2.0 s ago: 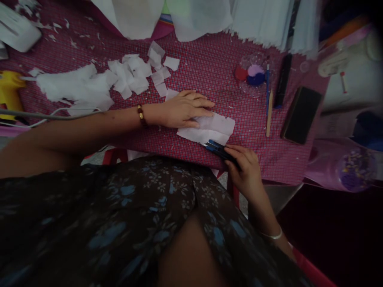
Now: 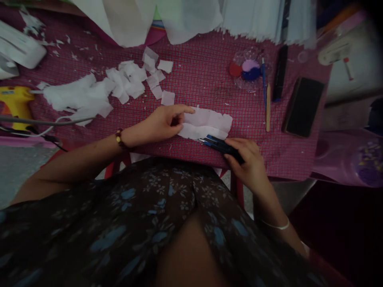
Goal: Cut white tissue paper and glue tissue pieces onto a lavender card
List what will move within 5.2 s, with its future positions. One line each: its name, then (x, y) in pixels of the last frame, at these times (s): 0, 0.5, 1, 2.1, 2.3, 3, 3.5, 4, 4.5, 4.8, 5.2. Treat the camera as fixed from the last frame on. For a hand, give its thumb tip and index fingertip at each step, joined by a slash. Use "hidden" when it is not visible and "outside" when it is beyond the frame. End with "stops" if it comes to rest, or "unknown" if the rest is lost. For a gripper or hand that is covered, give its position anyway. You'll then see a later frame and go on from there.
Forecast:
blue utility knife: (221, 147) (214, 145) (213, 146) (223, 159) (224, 159) (208, 145) (212, 147) (211, 147) (212, 149) (211, 148) (209, 147)
narrow white tissue strip: hidden hidden hidden hidden hidden (191, 157) (191, 130) stops
left hand: (183, 126)/(196, 115) (180, 129)/(192, 117) (185, 115)/(191, 109) (194, 131)/(199, 129) (195, 129)/(193, 132) (180, 159)/(182, 162) (196, 113)/(196, 112) (175, 128)/(166, 131) (179, 125)/(175, 128) (182, 123)/(178, 125) (182, 123)/(179, 124)
right hand: (226, 153)/(223, 140) (217, 150)/(212, 138) (217, 151)/(211, 140) (230, 168)/(228, 158) (231, 168)/(229, 158) (219, 153)/(212, 144) (217, 152)/(210, 142) (217, 154)/(210, 142) (217, 155)/(211, 142) (215, 153)/(209, 142) (213, 152)/(207, 142)

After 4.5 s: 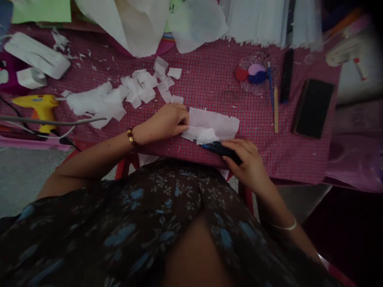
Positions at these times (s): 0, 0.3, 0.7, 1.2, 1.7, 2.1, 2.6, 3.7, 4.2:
blue utility knife: (220, 150) (220, 149) (218, 148) (218, 150) (220, 150) (219, 151) (219, 151) (256, 131) (259, 135)
narrow white tissue strip: (200, 135) (201, 135) (200, 134) (200, 134) (200, 134) (200, 134) (201, 136) (209, 124) (173, 122)
left hand: (187, 127)/(183, 130) (190, 126)/(186, 127) (190, 125)/(187, 126) (189, 116)/(192, 116) (194, 126)/(193, 130) (196, 126)/(194, 129) (209, 133)/(224, 117) (205, 139)/(200, 130) (168, 131)/(163, 136)
right hand: (225, 156)/(218, 143) (223, 154)/(217, 143) (221, 154)/(215, 143) (220, 157)/(217, 145) (223, 156)/(217, 144) (222, 156)/(217, 145) (221, 156)/(215, 144) (257, 144)/(262, 133) (226, 142)/(220, 132)

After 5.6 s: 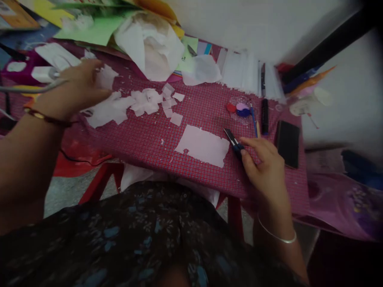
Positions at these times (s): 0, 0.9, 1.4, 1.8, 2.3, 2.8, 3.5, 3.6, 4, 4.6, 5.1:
rectangular white tissue sheet: (203, 145) (207, 144) (207, 144) (209, 146) (207, 142) (204, 147) (207, 141) (209, 140) (208, 139) (204, 146) (203, 147)
right hand: (244, 151)/(238, 141) (220, 161)/(218, 157) (214, 157)/(212, 159) (212, 165)/(211, 150) (218, 155)/(215, 158) (215, 161)/(211, 154) (209, 163)/(210, 155) (211, 159)/(210, 154) (221, 144)/(218, 143) (218, 159)/(214, 153) (220, 153)/(219, 140)

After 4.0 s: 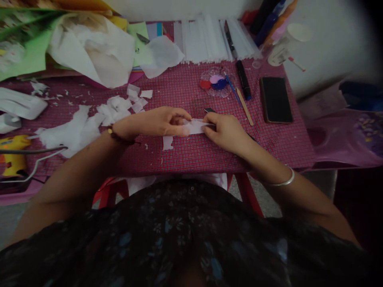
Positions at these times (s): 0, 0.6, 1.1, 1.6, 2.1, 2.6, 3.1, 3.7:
rectangular white tissue sheet: (191, 128) (190, 136) (189, 136) (189, 137) (187, 136) stops
left hand: (188, 133)/(192, 124) (179, 144)/(177, 147) (178, 142)/(180, 137) (172, 137)/(178, 130) (157, 151)/(168, 133) (166, 138)/(159, 147) (167, 136)/(168, 132) (183, 155)/(186, 149)
right hand: (205, 128)/(202, 128) (207, 144)/(201, 139) (208, 137)/(202, 124) (210, 138)/(204, 126) stops

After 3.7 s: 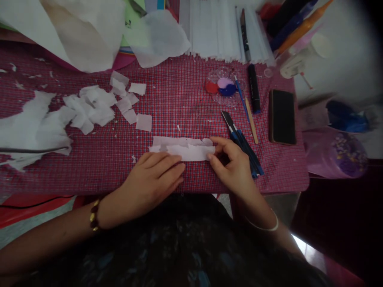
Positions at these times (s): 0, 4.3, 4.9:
rectangular white tissue sheet: (183, 148) (59, 28) (81, 26)
black scissors: (138, 7) outside (166, 126)
left hand: (179, 176)/(184, 168) (50, 34)/(40, 12) (81, 49)/(65, 4)
right hand: (210, 154)/(208, 140) outside (219, 175)/(180, 128)

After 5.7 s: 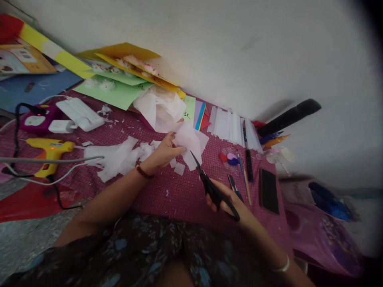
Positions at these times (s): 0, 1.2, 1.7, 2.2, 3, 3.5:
rectangular white tissue sheet: (189, 141) (190, 142) (191, 143) (193, 148) stops
black scissors: (208, 183) (206, 183) (205, 183) (200, 178) (199, 174) (201, 174)
left hand: (189, 149)/(185, 125) (186, 152)/(187, 129) (188, 154)/(188, 136) (190, 157)/(192, 135) unknown
right hand: (218, 204)/(204, 179) (217, 203)/(202, 179) (214, 201)/(201, 179) (203, 190)/(198, 174) (203, 185)/(194, 173) (203, 184)/(196, 173)

